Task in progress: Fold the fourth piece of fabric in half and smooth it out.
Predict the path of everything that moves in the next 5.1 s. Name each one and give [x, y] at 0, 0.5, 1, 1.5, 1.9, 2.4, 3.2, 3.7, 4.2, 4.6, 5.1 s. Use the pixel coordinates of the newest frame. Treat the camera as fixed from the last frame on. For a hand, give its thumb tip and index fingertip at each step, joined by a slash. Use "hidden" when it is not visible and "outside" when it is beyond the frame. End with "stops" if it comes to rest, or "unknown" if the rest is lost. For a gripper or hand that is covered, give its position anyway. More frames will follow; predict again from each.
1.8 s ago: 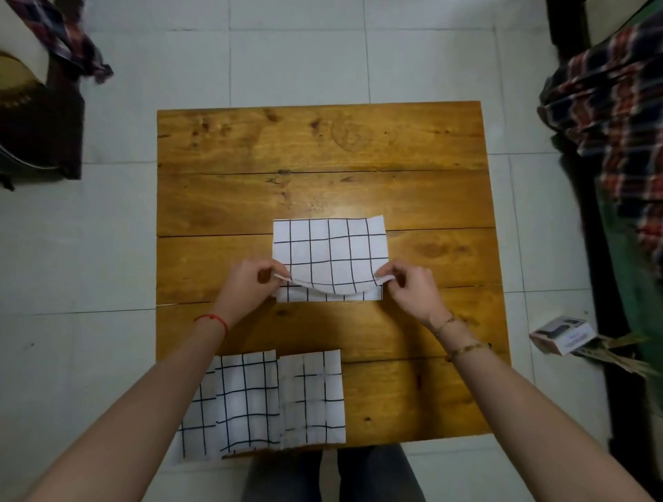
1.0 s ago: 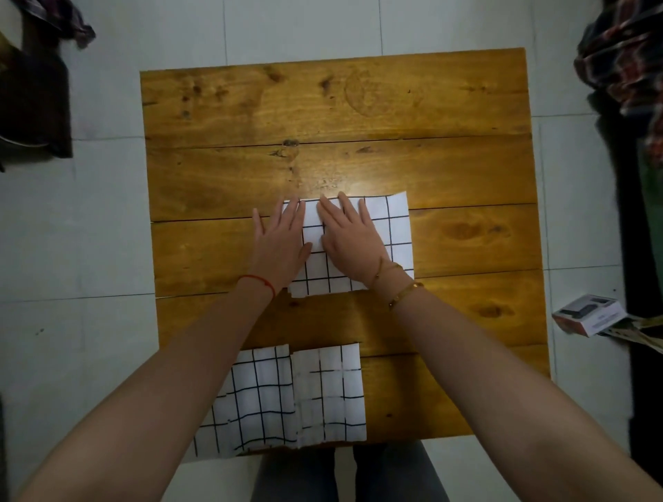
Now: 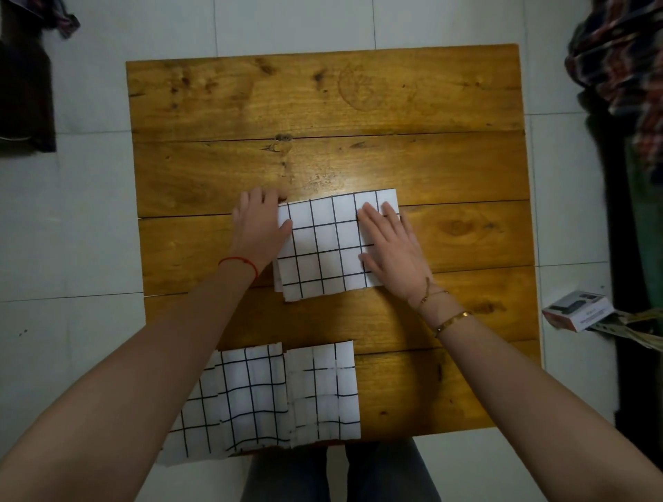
white fabric piece with black grid: [339, 244] [336, 247] [345, 245] [366, 243] [364, 244] [365, 243] [367, 240] [367, 243] stops
left hand: [288, 216]/[281, 194] [287, 244]/[275, 245] [316, 229]/[311, 231] [363, 238]/[367, 228] [330, 248]/[332, 211] [354, 265]/[334, 216] [337, 236]/[339, 196] [333, 241]/[340, 205] [303, 316]/[338, 286] [326, 288]/[328, 268] [337, 268]/[331, 269]
right hand: [363, 253]/[363, 211] [352, 260]/[354, 214] [336, 265]/[337, 220] [401, 250]/[395, 223] [388, 239]/[400, 233] [399, 234]/[399, 229] [369, 235]/[374, 205] [366, 233]/[365, 205] [368, 236]/[365, 204] [395, 244]/[399, 232] [395, 262]/[392, 261]

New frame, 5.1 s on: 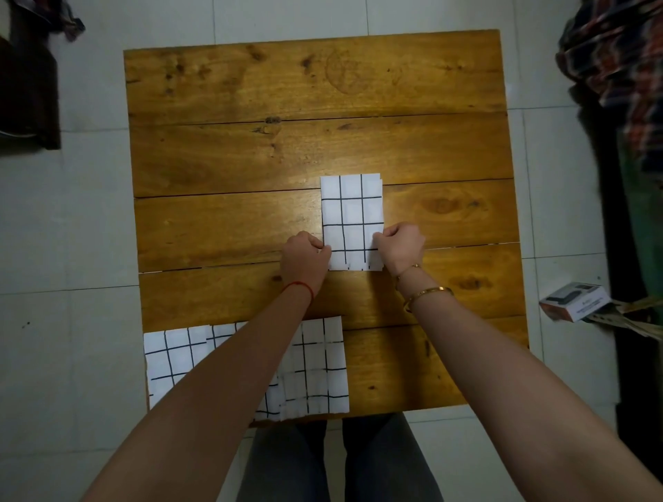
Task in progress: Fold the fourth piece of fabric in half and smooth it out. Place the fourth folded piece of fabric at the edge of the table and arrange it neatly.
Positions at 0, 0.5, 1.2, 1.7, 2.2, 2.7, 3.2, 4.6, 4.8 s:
white fabric piece with black grid: [352, 223] [356, 224] [377, 278] [379, 352] [375, 354] [375, 355] [377, 357] stops
left hand: [325, 244]/[320, 246] [326, 248]/[322, 247] [345, 302]/[340, 284] [353, 387]/[348, 372] [353, 393]/[345, 374] [354, 397]/[341, 367] [335, 401]/[322, 369] [211, 419]/[202, 383] [210, 417]/[206, 381]
right hand: [382, 239]/[380, 238] [380, 242]/[385, 240] [400, 295]/[407, 282] [403, 372]/[408, 351] [398, 371]/[403, 348] [413, 377]/[413, 350] [410, 386]/[412, 360] [278, 401]/[280, 374] [276, 401]/[280, 372]

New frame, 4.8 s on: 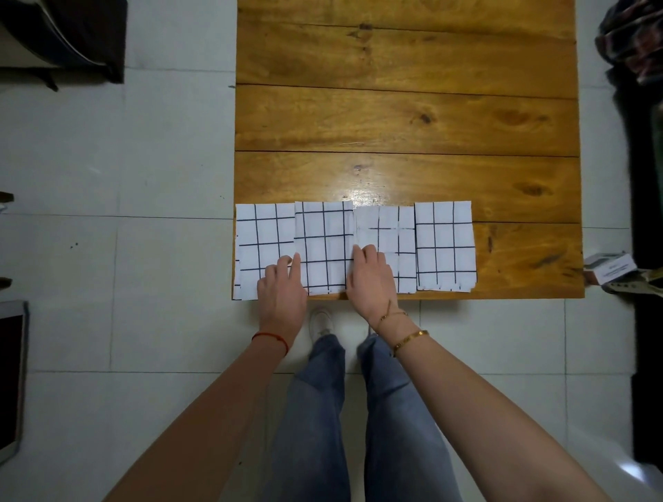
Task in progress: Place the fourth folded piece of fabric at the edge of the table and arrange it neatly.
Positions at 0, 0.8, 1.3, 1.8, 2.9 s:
left hand: [294, 282]/[291, 251] [238, 289]/[232, 262] [237, 290]/[233, 261] [242, 285]/[233, 256] [360, 277]/[358, 244]
right hand: [356, 272]/[357, 251] [303, 278]/[296, 253] [298, 274]/[296, 250] [358, 260]/[360, 237] [465, 269]/[472, 247]

